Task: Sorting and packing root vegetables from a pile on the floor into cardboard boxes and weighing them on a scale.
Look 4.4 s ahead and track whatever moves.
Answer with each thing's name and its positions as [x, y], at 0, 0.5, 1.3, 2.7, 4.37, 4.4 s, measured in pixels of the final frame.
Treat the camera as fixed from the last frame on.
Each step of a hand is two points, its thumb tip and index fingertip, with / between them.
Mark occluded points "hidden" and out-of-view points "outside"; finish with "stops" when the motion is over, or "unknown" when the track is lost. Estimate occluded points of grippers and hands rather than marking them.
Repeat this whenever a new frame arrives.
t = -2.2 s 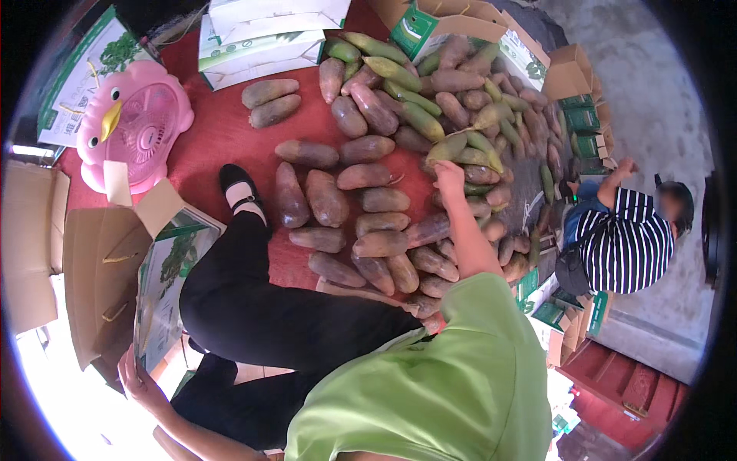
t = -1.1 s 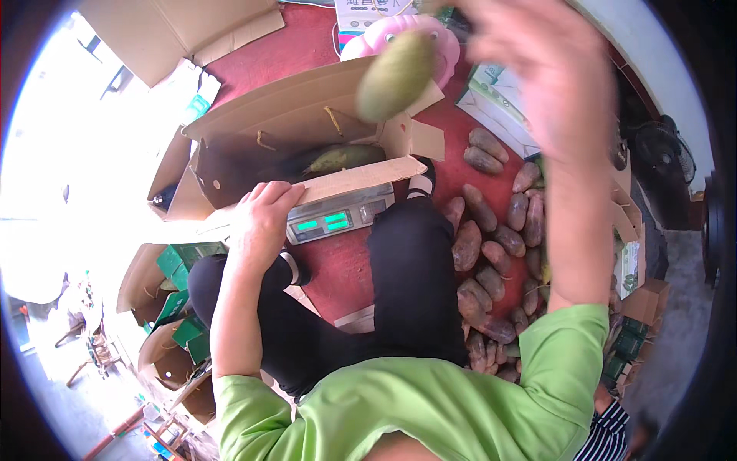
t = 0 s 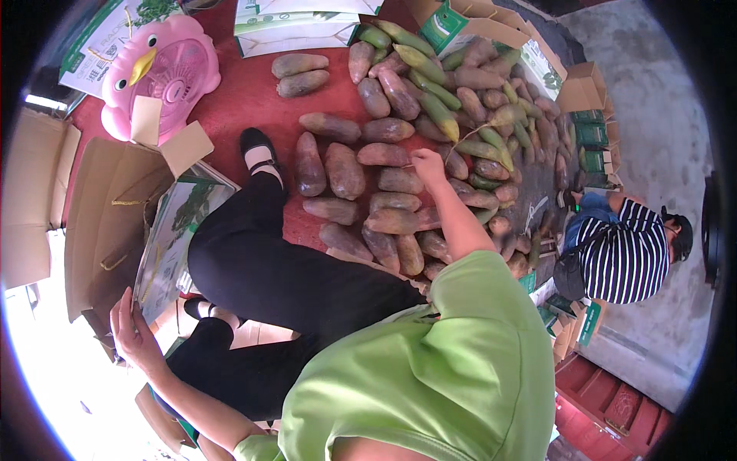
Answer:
green and white cardboard box with rope handles: [136, 236] [147, 235] [143, 235] [110, 259] [141, 234] [141, 236]
thick green radish with a yellow tip: [439, 115] [435, 114] [434, 115] [220, 86] hidden hidden
left hand: [132, 307]/[125, 289] [134, 318]/[124, 302] [132, 321]/[122, 308] [166, 320]/[150, 304] [116, 312]/[105, 297] [116, 312]/[105, 296]
right hand: [414, 158]/[412, 153] [447, 137]/[456, 126] [433, 137]/[454, 124] [215, 97]/[202, 82] [413, 179]/[411, 174] [419, 183]/[417, 179]

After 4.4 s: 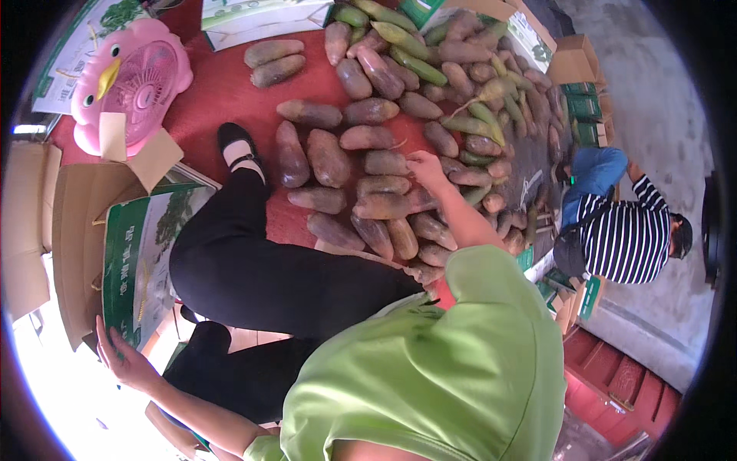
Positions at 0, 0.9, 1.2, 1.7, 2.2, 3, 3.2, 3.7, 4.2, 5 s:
green and white cardboard box with rope handles: [124, 251] [113, 254] [117, 256] [126, 249] [112, 267] [101, 291] [98, 280] [121, 247] [127, 245] [127, 249]
dark green radish: [476, 196] [476, 196] [473, 192] [467, 202] [441, 209] [72, 252] [117, 258] hidden hidden hidden
left hand: [111, 333]/[98, 319] [101, 340]/[92, 329] [103, 341]/[93, 330] [111, 335]/[100, 323] [130, 336]/[121, 322] [147, 337]/[136, 320] [145, 336]/[134, 319] [130, 339]/[116, 326] [114, 349]/[105, 333] [106, 364]/[101, 342]
right hand: [407, 163]/[406, 159] [461, 203]/[462, 205] [461, 199]/[466, 201] [468, 200]/[466, 203] [452, 216]/[448, 219] [113, 221]/[89, 193] [124, 246]/[96, 212] [296, 128]/[295, 121] [390, 139]/[391, 136] [452, 113]/[451, 114]

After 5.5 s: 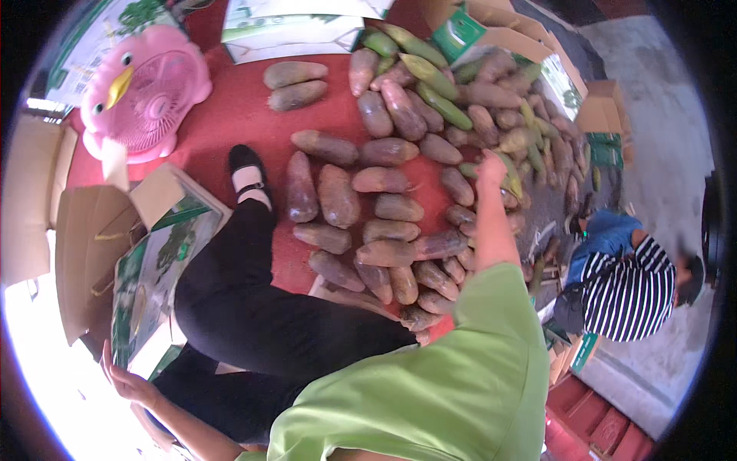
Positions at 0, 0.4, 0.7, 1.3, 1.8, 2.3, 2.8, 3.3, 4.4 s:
green and white cardboard box with rope handles: [129, 263] [120, 267] [100, 297] [99, 320] [97, 317] [105, 299] [118, 273] [132, 265] [128, 268]
plump yellow-green radish with a long root: [514, 139] [510, 139] [409, 101] [64, 275] [96, 260] hidden hidden hidden hidden
large yellowish-green radish: [430, 76] [430, 76] [430, 76] [430, 76] [430, 76] [430, 76] [430, 76] [430, 76] [439, 90]
left hand: [107, 365]/[103, 344] [130, 352]/[122, 332] [151, 354]/[131, 342] [149, 360]/[131, 346] [139, 360]/[124, 347] [129, 361]/[120, 346] [112, 359]/[107, 341] [105, 362]/[101, 345] [94, 373]/[97, 353]
right hand: [487, 152]/[483, 147] [533, 132]/[523, 121] [520, 77]/[507, 67] unknown

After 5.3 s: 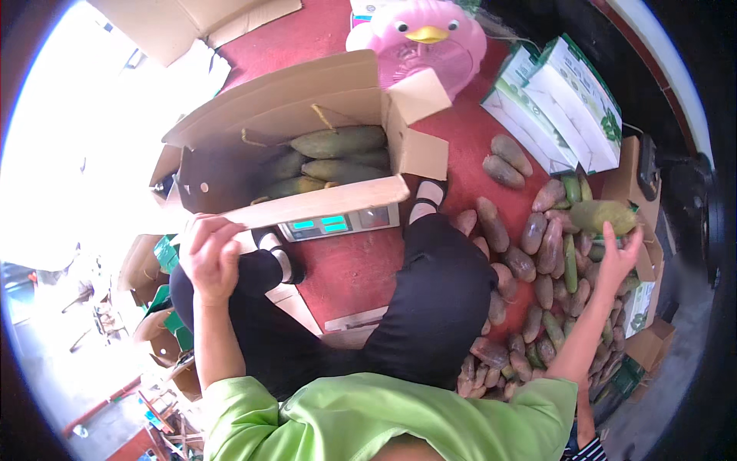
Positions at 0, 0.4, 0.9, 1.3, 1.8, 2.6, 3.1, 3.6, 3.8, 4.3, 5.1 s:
green and white cardboard box with rope handles: [294, 156] [284, 159] [293, 159] [293, 161] [304, 163] [297, 151] [290, 163] [271, 164] [258, 161] [262, 161] [296, 151]
large yellowish-green radish: [602, 216] [425, 66] [295, 166] stops
left hand: [242, 237]/[237, 227] [256, 243]/[247, 230] [236, 229]/[237, 219] [234, 217]/[235, 204] [227, 202]/[231, 188] [190, 194]/[202, 179] [161, 200]/[177, 187] [144, 192]/[161, 191] [150, 194]/[150, 186] [151, 195]/[155, 186] [268, 245]/[248, 215]
right hand: [611, 224]/[628, 214] [414, 88]/[427, 21] [394, 129]/[399, 110] [512, 269]/[512, 263] [490, 281]/[492, 275] [529, 250]/[531, 246] [569, 227]/[580, 226] [581, 218]/[598, 211] [579, 216]/[596, 207] [583, 224]/[595, 218] [574, 216]/[585, 196]

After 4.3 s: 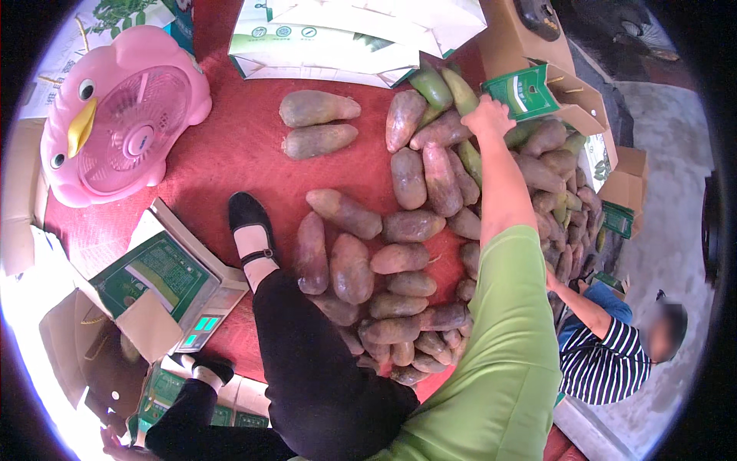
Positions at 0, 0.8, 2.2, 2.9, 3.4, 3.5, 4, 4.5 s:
green and white cardboard box with rope handles: [121, 334] [116, 351] [118, 346] [122, 337] stops
long tapered green radish: [461, 92] [403, 161] [147, 439] [399, 240] [387, 222] [390, 223] [397, 267] hidden
left hand: [107, 439]/[102, 428] [163, 458]/[140, 445] [137, 441]/[122, 433] [126, 431]/[114, 422] [123, 435]/[110, 425] [119, 435]/[107, 426] outside/[107, 456] [230, 410]/[223, 404]
right hand: [470, 120]/[485, 102] [426, 192]/[435, 132] [201, 381]/[182, 293] [409, 263]/[430, 231] [404, 247]/[417, 216] [408, 244]/[417, 215] [343, 215]/[341, 194] [120, 367]/[105, 316]

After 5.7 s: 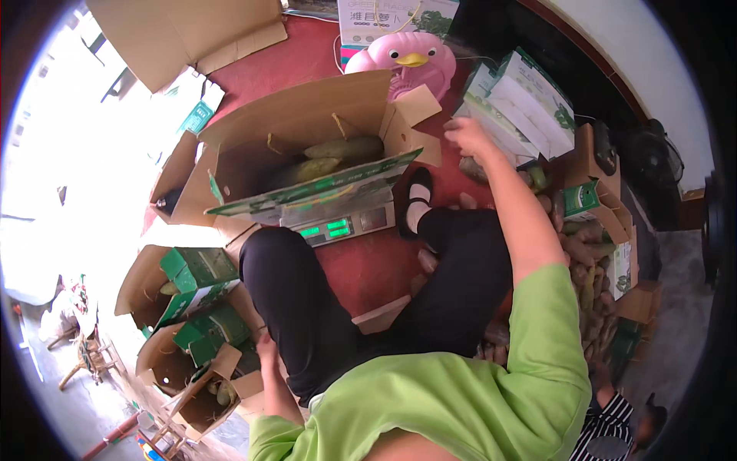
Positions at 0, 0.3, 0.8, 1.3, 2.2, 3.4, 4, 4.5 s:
green and white cardboard box with rope handles: [305, 156] [305, 156] [319, 153] [314, 159] [273, 180] outside [255, 441] [268, 447]
left hand: [266, 329]/[260, 326] [211, 249]/[214, 244] [210, 187]/[215, 185] [210, 178]/[222, 185] [163, 222]/[174, 222] outside outside/[247, 451] [200, 459]/[200, 453]
right hand: [449, 134]/[447, 127] [433, 150]/[430, 143] [407, 131]/[401, 132] [421, 123]/[407, 126] [396, 103]/[384, 102] [235, 442]/[235, 443] [280, 402]/[265, 382] [256, 394]/[237, 373]

